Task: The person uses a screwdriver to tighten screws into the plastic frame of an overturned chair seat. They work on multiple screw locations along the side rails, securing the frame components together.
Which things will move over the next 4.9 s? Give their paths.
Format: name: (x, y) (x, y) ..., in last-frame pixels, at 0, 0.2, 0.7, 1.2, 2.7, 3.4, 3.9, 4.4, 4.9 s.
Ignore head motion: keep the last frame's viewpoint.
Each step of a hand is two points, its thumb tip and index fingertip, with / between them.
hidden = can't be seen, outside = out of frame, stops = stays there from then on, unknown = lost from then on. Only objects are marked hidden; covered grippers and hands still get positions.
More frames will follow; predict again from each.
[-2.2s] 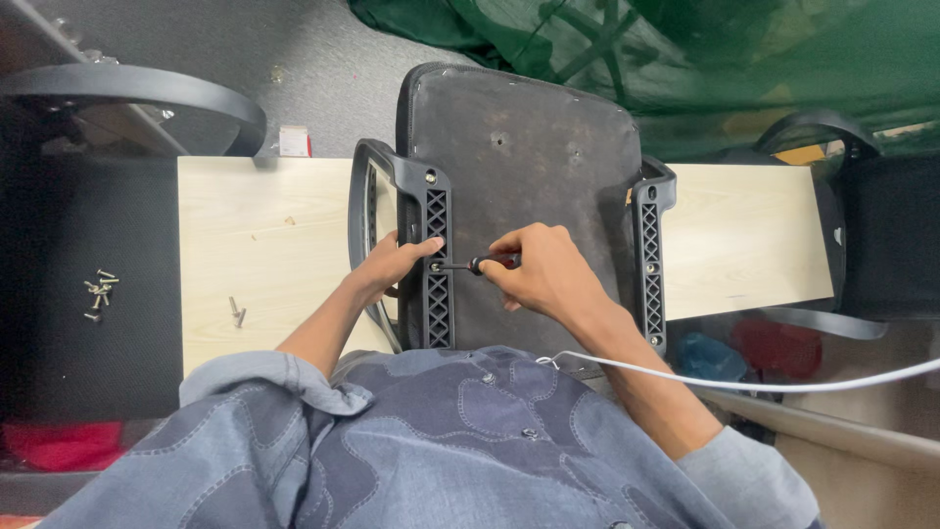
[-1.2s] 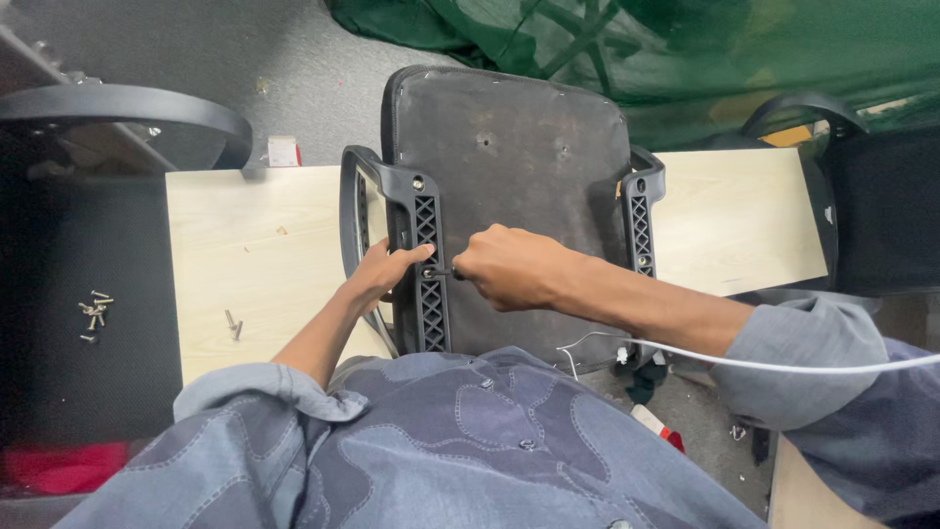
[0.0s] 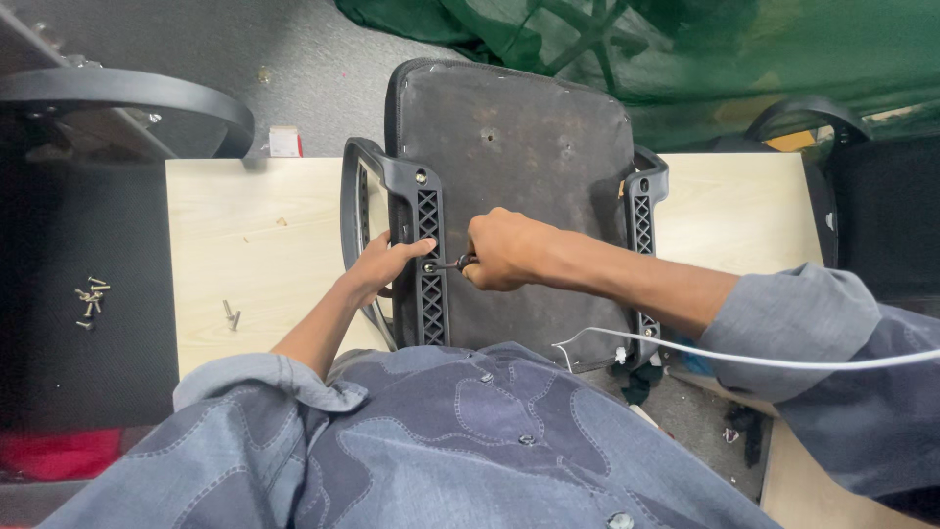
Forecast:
screwdriver with red and black handle: (466, 262) (446, 263) (463, 254) (463, 258) (442, 258) (459, 256) (467, 250) (446, 256) (453, 255)
right hand: (476, 271)/(491, 268) (480, 267)/(474, 266) (464, 241)/(473, 249) (492, 267)/(482, 266) (478, 267)/(472, 265) (454, 242)/(464, 257) (492, 259)/(476, 257) (470, 256)/(473, 258) (442, 244)/(453, 248)

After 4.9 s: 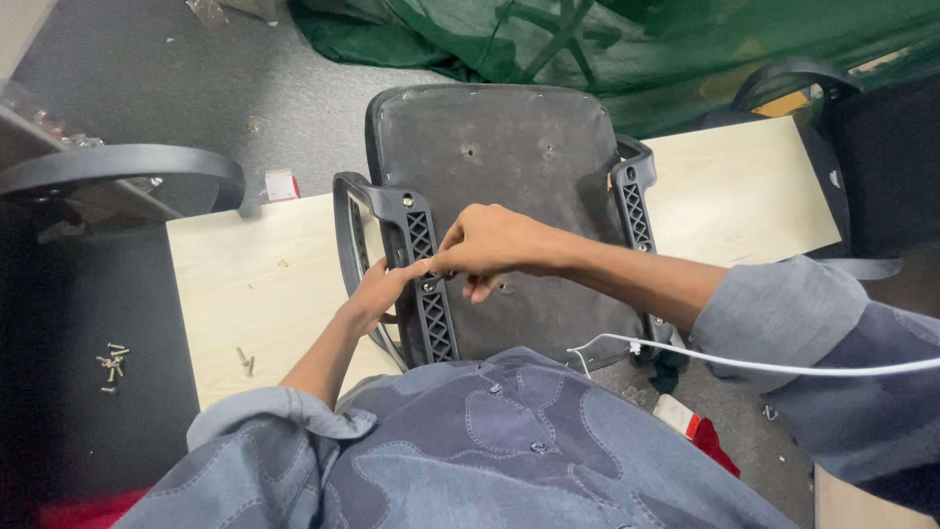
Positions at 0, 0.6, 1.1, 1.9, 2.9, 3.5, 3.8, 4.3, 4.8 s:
right hand: (436, 266)/(450, 266) (474, 271)/(485, 274) (454, 281)/(444, 258) (482, 280)/(480, 276) (482, 283)/(467, 277) (441, 267)/(456, 281) (479, 286)/(472, 278) (468, 291)/(457, 278) (461, 289)/(471, 284)

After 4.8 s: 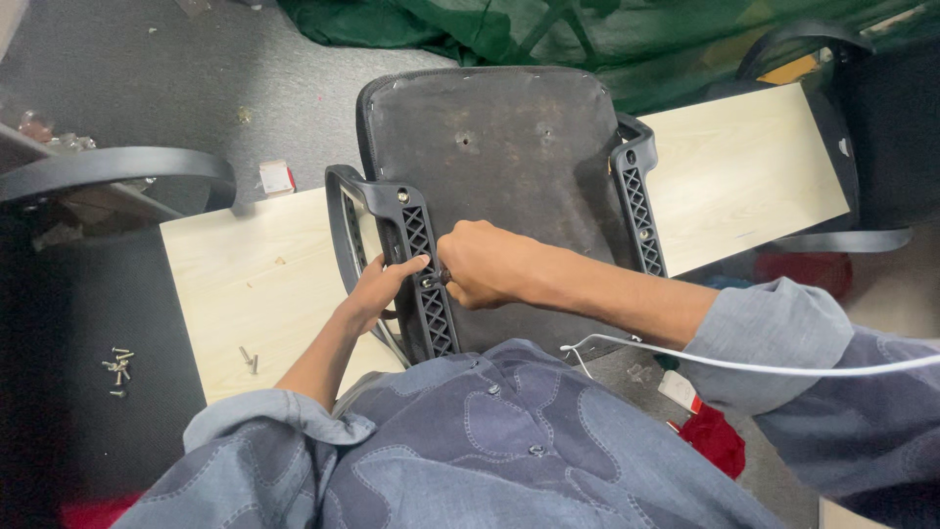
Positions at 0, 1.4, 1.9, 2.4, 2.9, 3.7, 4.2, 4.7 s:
right hand: (461, 285)/(471, 279) (478, 279)/(477, 276) (435, 268)/(461, 285) (492, 283)/(485, 278) (449, 266)/(463, 252) (436, 254)/(448, 257) (454, 272)/(462, 268) (435, 285)/(437, 262)

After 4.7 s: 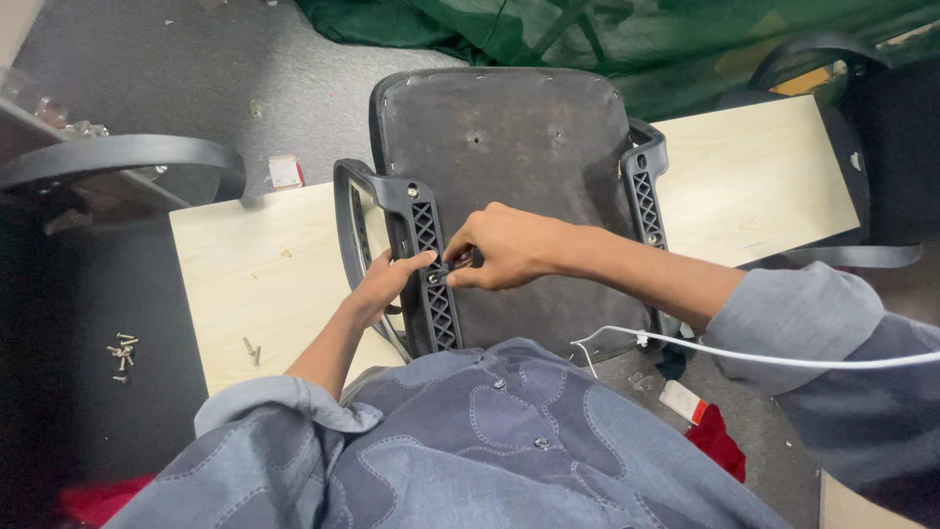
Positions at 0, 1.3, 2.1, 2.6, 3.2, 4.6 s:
right hand: (446, 284)/(448, 261) (444, 257)/(473, 254) (497, 262)/(460, 264) (458, 249)/(465, 259) (470, 250)/(486, 253) (483, 263)/(484, 265)

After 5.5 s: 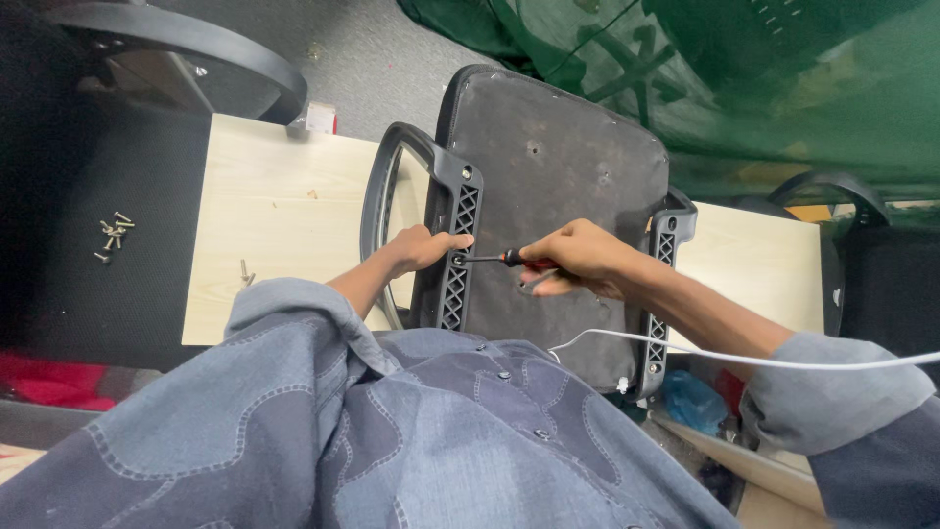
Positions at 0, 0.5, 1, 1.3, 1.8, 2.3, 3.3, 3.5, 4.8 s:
screwdriver with red and black handle: (513, 257) (499, 255) (500, 249) (504, 249) (495, 252) (492, 259) (499, 249) (500, 254) (509, 251)
right hand: (524, 251)/(521, 267) (509, 264)/(512, 259) (502, 248)/(509, 229) (497, 228)/(501, 249) (498, 252)/(507, 242) (519, 267)/(514, 262) (505, 252)/(522, 255) (509, 268)/(512, 258) (519, 264)/(514, 247)

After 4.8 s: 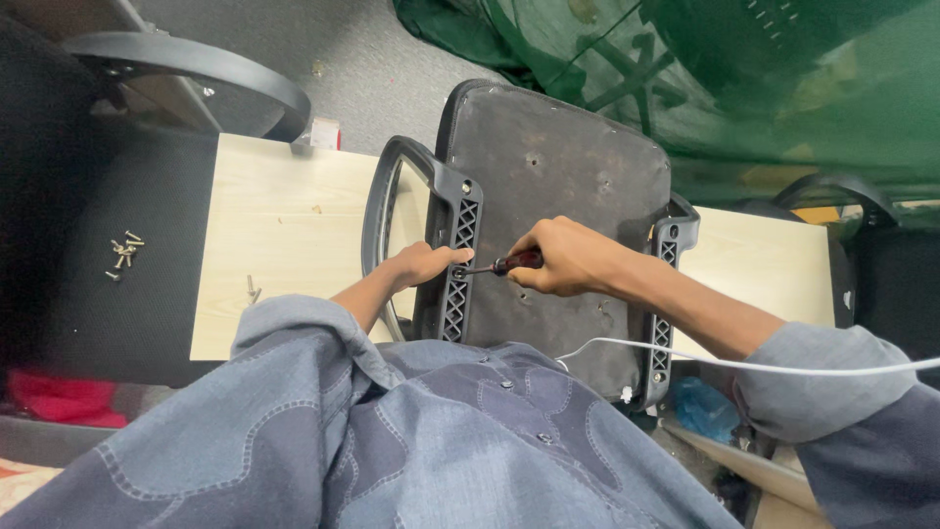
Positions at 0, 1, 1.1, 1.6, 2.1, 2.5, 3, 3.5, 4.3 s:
left hand: (468, 256)/(430, 259) (472, 255)/(431, 261) (471, 254)/(435, 260) (474, 254)/(430, 258) (472, 254)/(433, 258) (471, 250)/(449, 263) (469, 253)/(443, 266) stops
right hand: (515, 278)/(511, 260) (507, 274)/(508, 269) (507, 272)/(506, 268) (527, 262)/(502, 249) (519, 241)/(513, 252) (510, 259)/(528, 265) (501, 280)/(499, 269) (513, 261)/(526, 242) (512, 280)/(526, 275)

